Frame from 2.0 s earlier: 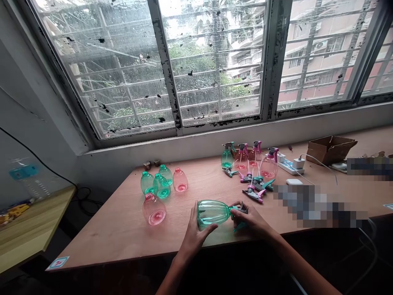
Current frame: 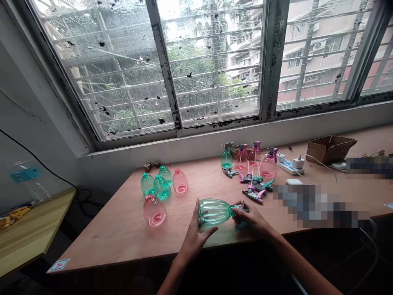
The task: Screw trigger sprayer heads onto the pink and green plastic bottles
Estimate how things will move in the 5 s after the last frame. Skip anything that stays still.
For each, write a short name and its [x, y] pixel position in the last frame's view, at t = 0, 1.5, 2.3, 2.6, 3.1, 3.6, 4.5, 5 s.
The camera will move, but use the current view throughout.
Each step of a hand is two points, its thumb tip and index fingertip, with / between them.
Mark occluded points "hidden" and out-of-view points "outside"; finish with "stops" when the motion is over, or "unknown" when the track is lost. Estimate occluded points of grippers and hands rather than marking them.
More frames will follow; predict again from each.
left hand: [215, 226]/[198, 199] [215, 225]/[200, 199] [213, 223]/[202, 201] [215, 224]/[200, 199] [217, 222]/[202, 198] [220, 223]/[203, 199] [216, 221]/[205, 205] [211, 219]/[206, 204]

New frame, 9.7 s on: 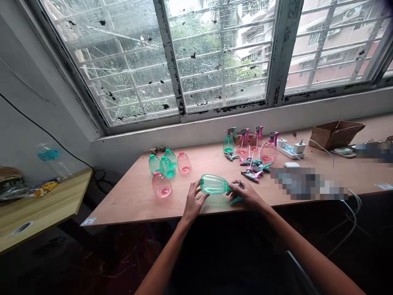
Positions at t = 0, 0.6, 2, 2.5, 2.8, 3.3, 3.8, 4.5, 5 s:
green plastic bottle: [214, 184] [214, 184] [213, 192] [219, 208] [217, 209] [216, 208] [213, 233] [217, 216] [216, 198]
teal and grey trigger sprayer head: [237, 188] [236, 187] [242, 196] [255, 227] [255, 227] [251, 221] [257, 267] [247, 221] [234, 200]
left hand: [209, 193]/[202, 180] [208, 192]/[202, 180] [200, 192]/[199, 185] [211, 225]/[202, 199] [210, 223]/[202, 195] [206, 211]/[205, 192] [196, 222]/[204, 208] [214, 214]/[208, 199] [223, 206]/[210, 186]
right hand: [230, 185]/[230, 187] [229, 186]/[229, 186] [231, 200]/[232, 194] [243, 208]/[243, 218] [241, 212]/[241, 216] [240, 215]/[241, 211] [237, 251]/[239, 237] [238, 212]/[239, 217] [268, 208]/[240, 208]

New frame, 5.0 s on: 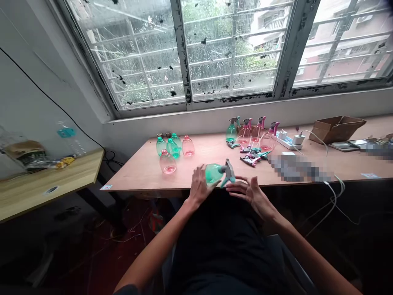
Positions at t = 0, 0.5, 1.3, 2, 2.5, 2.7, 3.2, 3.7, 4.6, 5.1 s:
green plastic bottle: [213, 174] [213, 143] [215, 135] stops
teal and grey trigger sprayer head: [228, 171] [212, 131] [215, 121] stops
pink plastic bottle: [188, 147] [188, 147] [188, 147] [189, 146] [197, 163] [198, 168] [199, 175] [195, 183] [202, 181] [203, 178]
pink and grey trigger sprayer head: [248, 161] [248, 161] [248, 161] [248, 161] [248, 161] [248, 161] [245, 161] [261, 173] [233, 183] [228, 178]
left hand: [219, 179]/[209, 163] [214, 143]/[212, 141] [217, 136]/[214, 134] [197, 137]/[194, 132] [204, 164]/[195, 155] [204, 173]/[195, 163] [204, 182]/[194, 167] [198, 190]/[191, 172] [202, 180]/[193, 165] [204, 173]/[196, 161]
right hand: [254, 176]/[232, 178] [218, 201]/[215, 202] [217, 215]/[210, 215] [224, 236]/[216, 239] unknown

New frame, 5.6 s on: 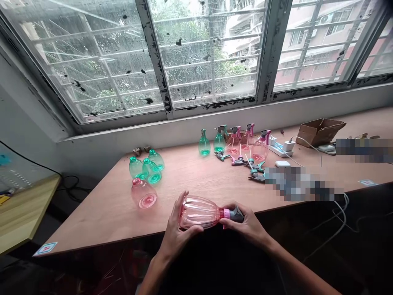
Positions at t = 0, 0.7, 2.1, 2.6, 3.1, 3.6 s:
pink plastic bottle: [200, 213] [204, 251] [205, 249] [203, 231] [203, 244] [201, 272]
pink and grey trigger sprayer head: [234, 216] [250, 252] [250, 254] [243, 232] [243, 241] [247, 256]
left hand: [202, 225]/[185, 192] [205, 270]/[181, 213] [200, 271]/[186, 223] [195, 241]/[191, 211] [193, 261]/[187, 213] outside/[195, 231]
right hand: [220, 222]/[220, 214] [235, 260]/[233, 247] [237, 258]/[232, 243] [231, 235]/[228, 229] [230, 245]/[227, 236] [233, 261]/[227, 246]

